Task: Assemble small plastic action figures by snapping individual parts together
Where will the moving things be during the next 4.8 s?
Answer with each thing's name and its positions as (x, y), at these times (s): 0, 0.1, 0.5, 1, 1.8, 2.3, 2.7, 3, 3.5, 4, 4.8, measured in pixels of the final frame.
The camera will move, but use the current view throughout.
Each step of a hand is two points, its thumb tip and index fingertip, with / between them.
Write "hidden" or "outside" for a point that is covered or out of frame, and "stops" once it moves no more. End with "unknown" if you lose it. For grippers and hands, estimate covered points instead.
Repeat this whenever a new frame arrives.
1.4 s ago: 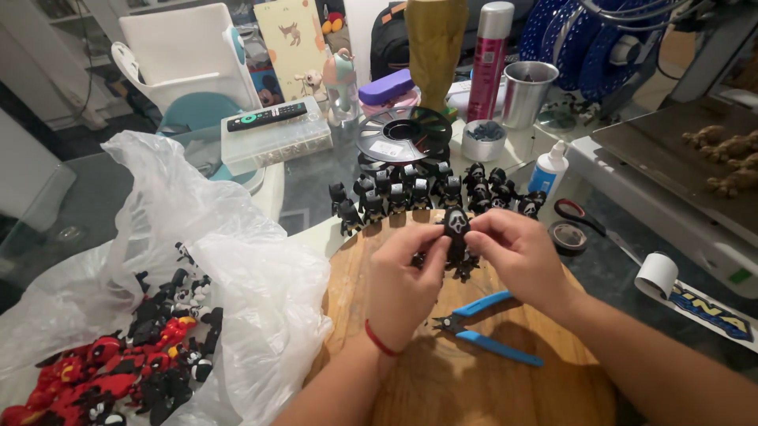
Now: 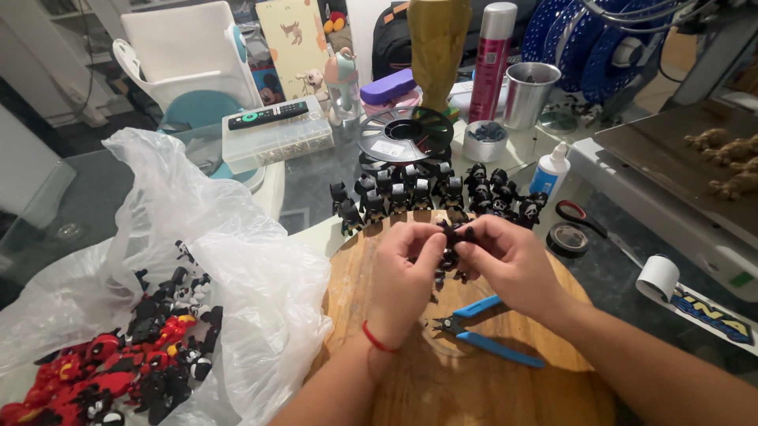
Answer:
left hand: (442, 238)/(440, 231) (442, 241)/(437, 233) (450, 248)/(449, 220) (442, 241)/(443, 228) (437, 238)/(441, 219) (435, 235)/(442, 224) (447, 242)/(444, 230) (424, 227)/(435, 223) (457, 245)/(447, 232) (453, 245)/(443, 236) (457, 251)/(449, 228)

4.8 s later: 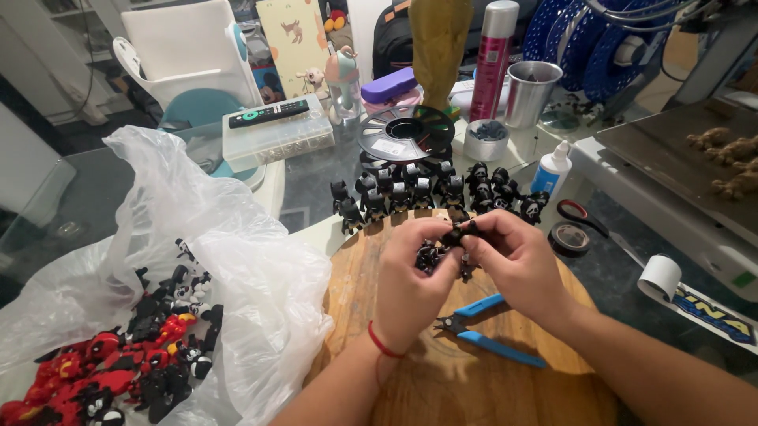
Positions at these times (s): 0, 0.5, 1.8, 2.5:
left hand: (459, 249)/(451, 227) (442, 235)/(446, 226) (451, 241)/(444, 223) (453, 239)/(447, 223)
right hand: (464, 237)/(460, 231) (459, 243)/(453, 235) (470, 232)/(464, 213) (473, 228)/(464, 215)

